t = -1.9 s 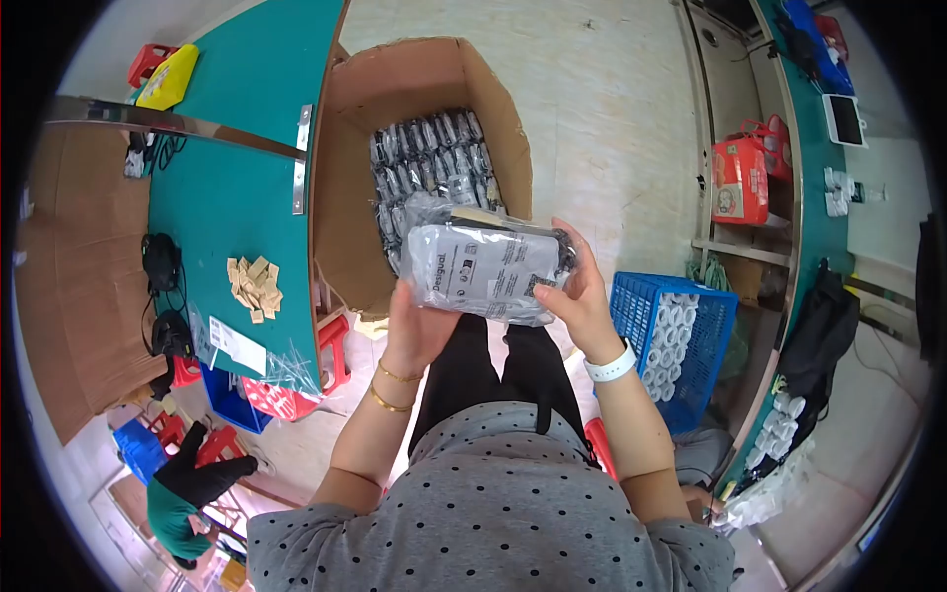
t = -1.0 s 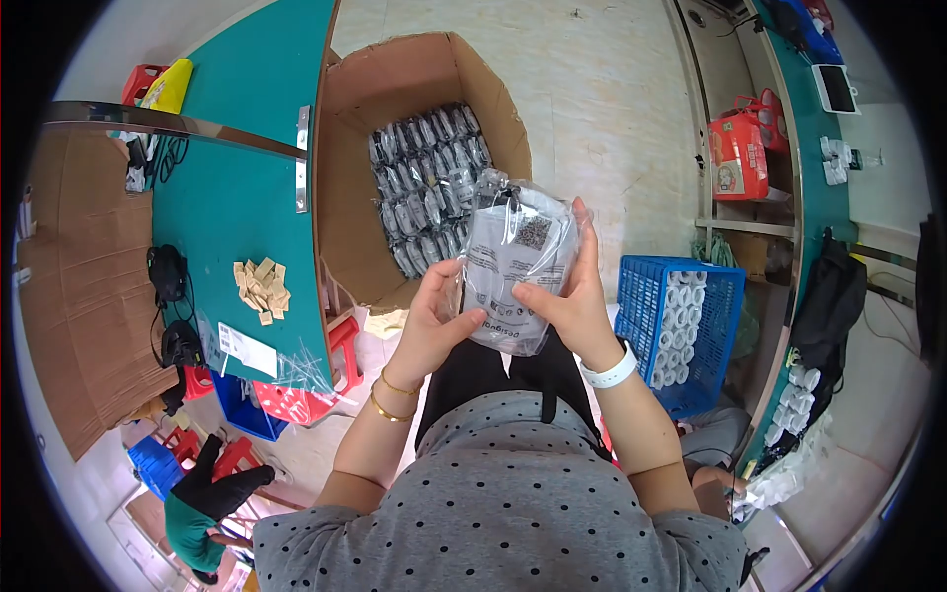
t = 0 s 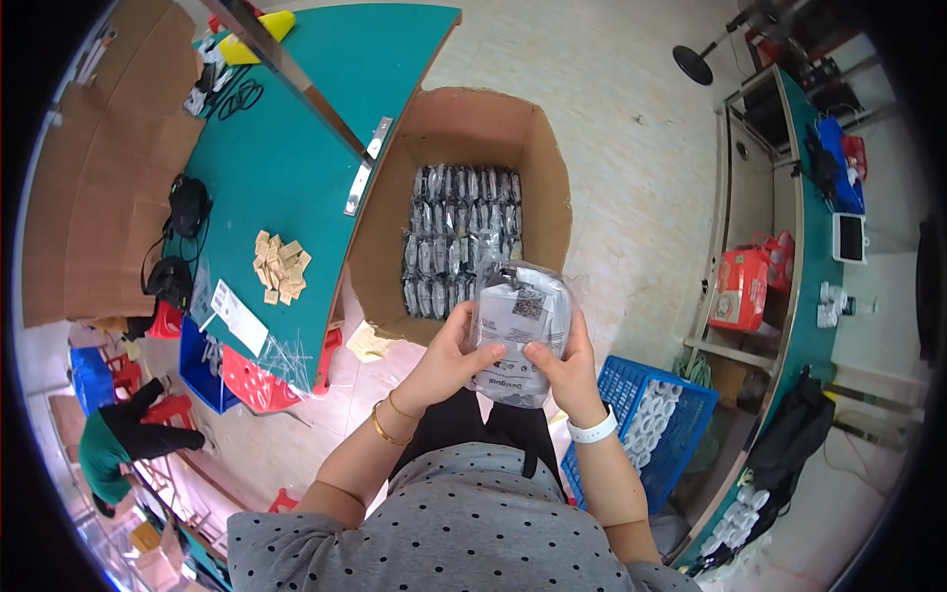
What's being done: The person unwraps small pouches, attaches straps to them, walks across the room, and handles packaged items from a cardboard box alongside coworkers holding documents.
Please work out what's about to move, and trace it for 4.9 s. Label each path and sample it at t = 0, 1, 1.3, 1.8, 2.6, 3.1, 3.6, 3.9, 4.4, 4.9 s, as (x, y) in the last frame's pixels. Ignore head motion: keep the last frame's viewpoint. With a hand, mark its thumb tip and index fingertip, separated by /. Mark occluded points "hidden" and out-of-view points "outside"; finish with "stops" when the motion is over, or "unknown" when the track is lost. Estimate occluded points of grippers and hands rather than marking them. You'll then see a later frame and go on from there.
pouch in clear plastic bag: (519, 332) (365, 363) (377, 319) (320, 362) (358, 404) (390, 411) (241, 348) (262, 303) stops
pouch in clear plastic bag: hidden hidden hidden hidden hidden hidden hidden hidden (451, 240) (470, 249)
left hand: (501, 345)/(493, 308) (340, 369)/(377, 360) (320, 343)/(353, 314) (293, 404)/(293, 384) (333, 452)/(344, 418) (375, 448)/(386, 424) (222, 385)/(226, 373) (380, 363)/(372, 360) (468, 257)/(462, 256) (467, 254)/(467, 255)
right hand: (525, 346)/(555, 288) (471, 387)/(450, 361) (491, 389)/(474, 368) (464, 402)/(450, 392) (372, 468)/(335, 460) (404, 472)/(376, 458) (519, 360)/(514, 353) (599, 367)/(597, 367) (610, 471)/(612, 480) (656, 372)/(656, 376)

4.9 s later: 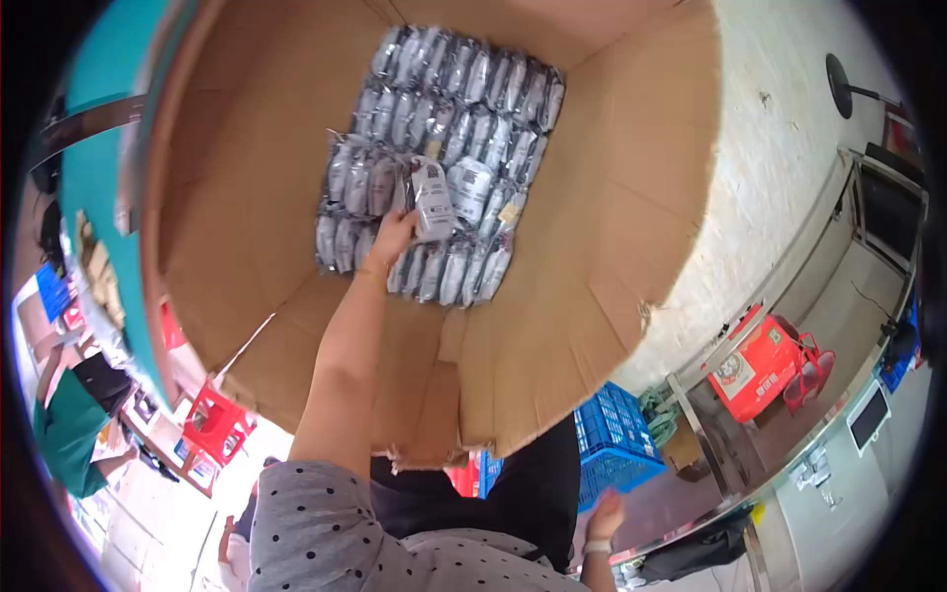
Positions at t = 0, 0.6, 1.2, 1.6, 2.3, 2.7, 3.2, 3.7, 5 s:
pouch in clear plastic bag: (429, 200) (332, 468) (228, 462) (247, 422) (65, 196) stops
pouch in clear plastic bag: (471, 188) (471, 188) (471, 188) (471, 188) (471, 188) (471, 188) (462, 175) (423, 468) (303, 514)
left hand: (417, 217)/(419, 213) outside/(309, 570) unknown
right hand: (609, 501)/(606, 500) outside unknown

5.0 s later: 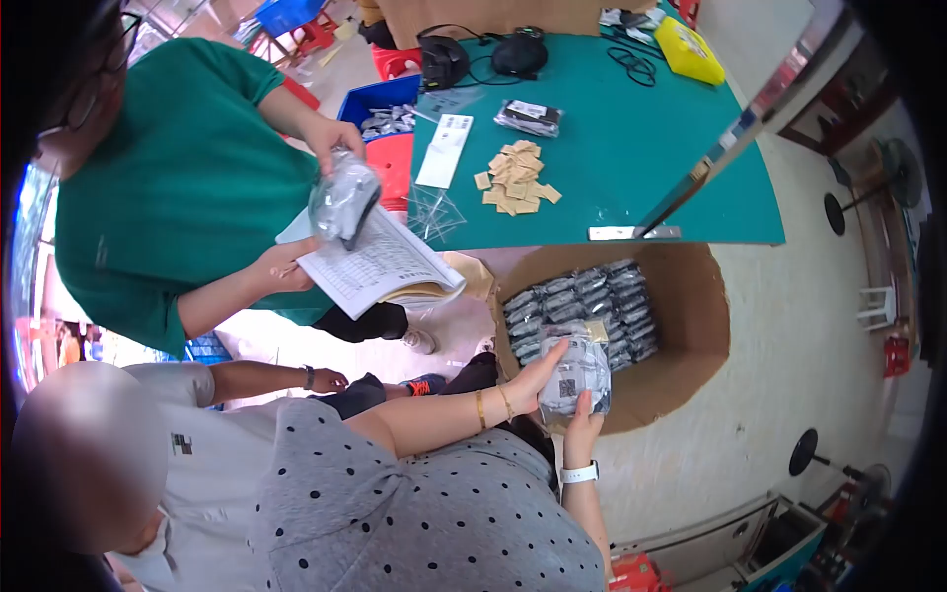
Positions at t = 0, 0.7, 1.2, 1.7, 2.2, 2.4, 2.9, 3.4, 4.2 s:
pouch in clear plastic bag: (574, 373) (590, 188) stops
pouch in clear plastic bag: hidden (565, 328) (565, 328) (583, 332) (644, 357) (641, 356) (591, 367) (579, 343) (579, 343)
pouch in clear plastic bag: hidden hidden hidden hidden hidden hidden (594, 310) (571, 306) (617, 359)
left hand: (564, 343)/(583, 355) (551, 301)/(546, 302) (572, 339)/(568, 324) (589, 331)/(585, 329) (646, 356)/(646, 348) (642, 361)/(640, 351) (590, 373)/(584, 351) (573, 320)/(567, 304) (622, 368)/(617, 359)
right hand: (589, 393)/(586, 382) (571, 491)/(569, 492) (547, 477)/(570, 479) (573, 480)/(586, 478) (655, 368)/(693, 351) (647, 369)/(687, 355) (556, 465)/(570, 456) (553, 470)/(566, 464) (638, 366)/(671, 358)

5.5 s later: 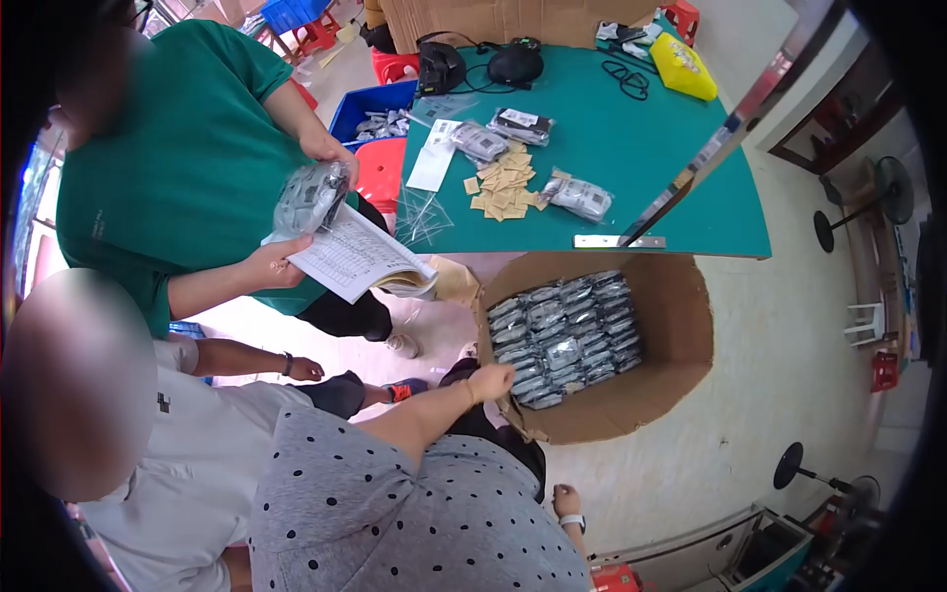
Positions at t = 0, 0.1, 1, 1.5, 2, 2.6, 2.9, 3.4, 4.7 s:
left hand: (512, 375)/(509, 374) (511, 396)/(509, 394) (467, 454)/(467, 452) (427, 456)/(428, 453) (395, 427)/(396, 423) (394, 384)/(393, 382) (412, 369)/(410, 368) (402, 366)/(401, 363) (397, 375)/(396, 371)
right hand: (554, 485)/(558, 485) (556, 492)/(558, 493) (593, 456)/(581, 440) unknown

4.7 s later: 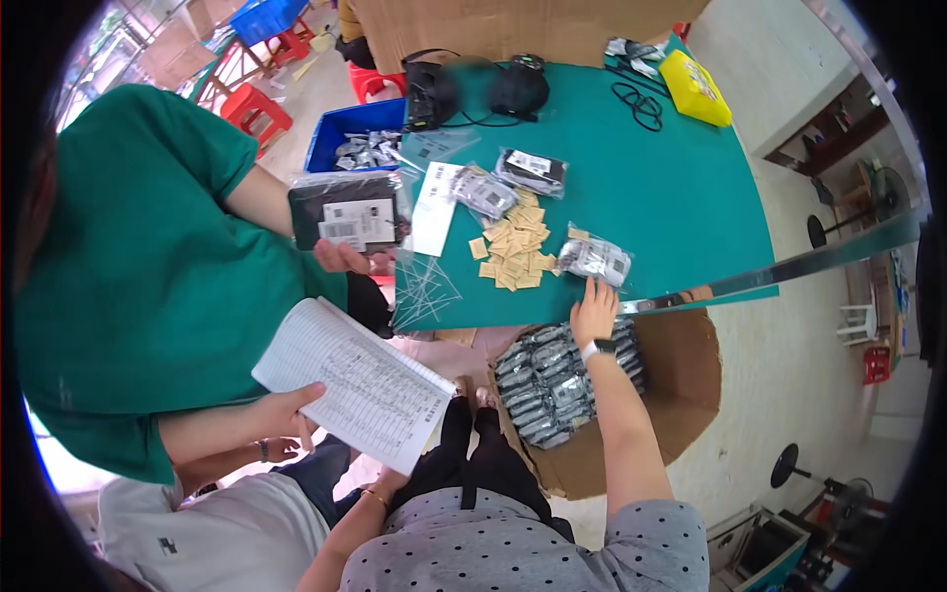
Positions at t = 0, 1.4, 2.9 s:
pouch in clear plastic bag: (595, 259) hidden (441, 391)
left hand: (415, 458)/(413, 451) (409, 452)/(409, 451) (371, 457)/(373, 454)

